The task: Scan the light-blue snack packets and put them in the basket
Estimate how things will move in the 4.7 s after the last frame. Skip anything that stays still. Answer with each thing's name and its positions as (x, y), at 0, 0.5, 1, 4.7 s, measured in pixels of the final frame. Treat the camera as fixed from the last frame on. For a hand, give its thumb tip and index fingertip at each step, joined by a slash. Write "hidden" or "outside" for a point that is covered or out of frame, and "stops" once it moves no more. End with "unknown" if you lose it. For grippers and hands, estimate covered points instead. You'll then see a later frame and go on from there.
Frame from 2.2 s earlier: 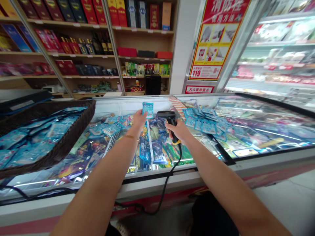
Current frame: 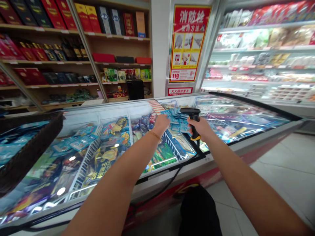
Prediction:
black and yellow barcode scanner: (192, 117) (153, 116) (147, 122) (142, 122)
left hand: (169, 120)/(169, 118) (114, 126)/(109, 122) (94, 132)/(88, 126) (90, 141)/(83, 130)
right hand: (184, 119)/(189, 120) (146, 120)/(152, 119) (140, 126)/(145, 125) (136, 125)/(141, 125)

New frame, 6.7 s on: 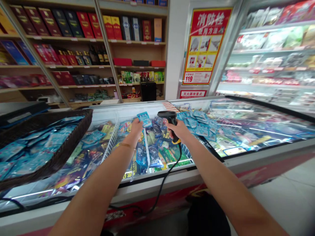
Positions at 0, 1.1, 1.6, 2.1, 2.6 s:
black and yellow barcode scanner: (170, 120) (203, 120) (160, 121) (162, 124) (159, 125)
light-blue snack packet: hidden hidden hidden (122, 116) (136, 120)
left hand: (146, 119)/(144, 121) (170, 120)/(167, 119) (111, 128)/(107, 124) (124, 117)/(121, 115) (135, 119)/(134, 121)
right hand: (163, 124)/(169, 125) (193, 123)/(199, 123) (153, 124)/(158, 124) (156, 130)/(160, 128) (155, 132)/(160, 131)

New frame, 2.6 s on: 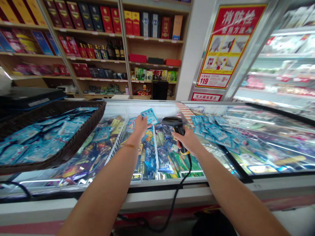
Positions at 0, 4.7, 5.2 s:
black and yellow barcode scanner: (176, 127) (169, 126) (238, 125)
light-blue snack packet: hidden (140, 120) (176, 116)
left hand: (149, 116)/(147, 119) (136, 120)/(136, 119) (178, 114)/(176, 113)
right hand: (171, 133)/(176, 133) (164, 133)/(169, 132) (228, 128)/(232, 128)

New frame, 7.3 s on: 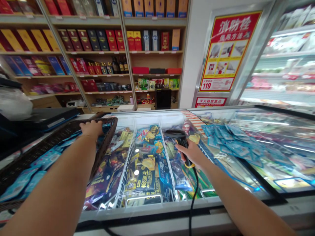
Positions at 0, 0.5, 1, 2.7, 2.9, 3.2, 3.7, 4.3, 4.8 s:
black and yellow barcode scanner: (180, 139) (179, 140) (179, 138) (186, 133) (198, 133) (203, 139) (203, 141) (203, 139) (268, 139)
bunch of light-blue snack packets: hidden (104, 127) (101, 116) hidden (134, 146) stops
light-blue snack packet: hidden hidden hidden hidden hidden (173, 127) (171, 127) (170, 126) (218, 133)
left hand: (103, 130)/(100, 124) (100, 126)/(102, 126) (95, 119)/(96, 111) unknown
right hand: (174, 146)/(179, 145) (174, 146)/(178, 146) (175, 145)/(179, 144) (179, 139)/(185, 139) (190, 140)/(196, 139) (198, 147)/(203, 149) (199, 150)/(202, 151) (198, 147)/(203, 148) (254, 143)/(260, 144)

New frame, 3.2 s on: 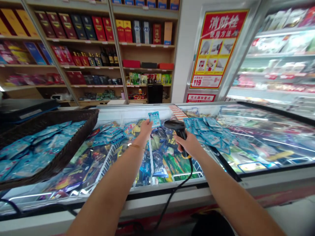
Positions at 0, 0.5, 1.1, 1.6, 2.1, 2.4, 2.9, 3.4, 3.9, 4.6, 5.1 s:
black and yellow barcode scanner: (178, 129) (177, 131) (178, 130) (231, 128) (239, 134) (202, 127) (179, 127) stops
light-blue snack packet: (155, 119) (153, 120) (152, 118) (194, 124) hidden hidden hidden hidden hidden hidden hidden
light-blue snack packet: hidden hidden hidden hidden hidden hidden hidden hidden hidden (138, 127) (147, 126)
left hand: (155, 119)/(154, 122) (153, 120)/(152, 122) (152, 120)/(151, 121) (195, 127)/(190, 124) unknown
right hand: (172, 137)/(178, 139) (173, 139)/(176, 140) (173, 137)/(178, 137) (220, 132)/(225, 133) (229, 137)/(234, 137) (193, 131)/(199, 131) (171, 132)/(177, 132) stops

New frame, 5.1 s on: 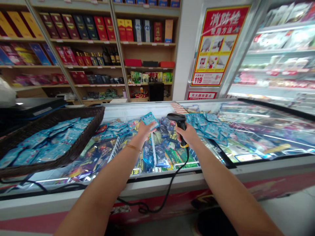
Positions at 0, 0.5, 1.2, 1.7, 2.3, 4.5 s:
black and yellow barcode scanner: (179, 123) (173, 125) (174, 125) (172, 125) (182, 124) (180, 122)
right hand: (172, 127)/(178, 127) (171, 132)/(174, 131) (171, 133)/(174, 131) (171, 133)/(173, 132) (177, 130)/(183, 131) (173, 125)/(178, 126)

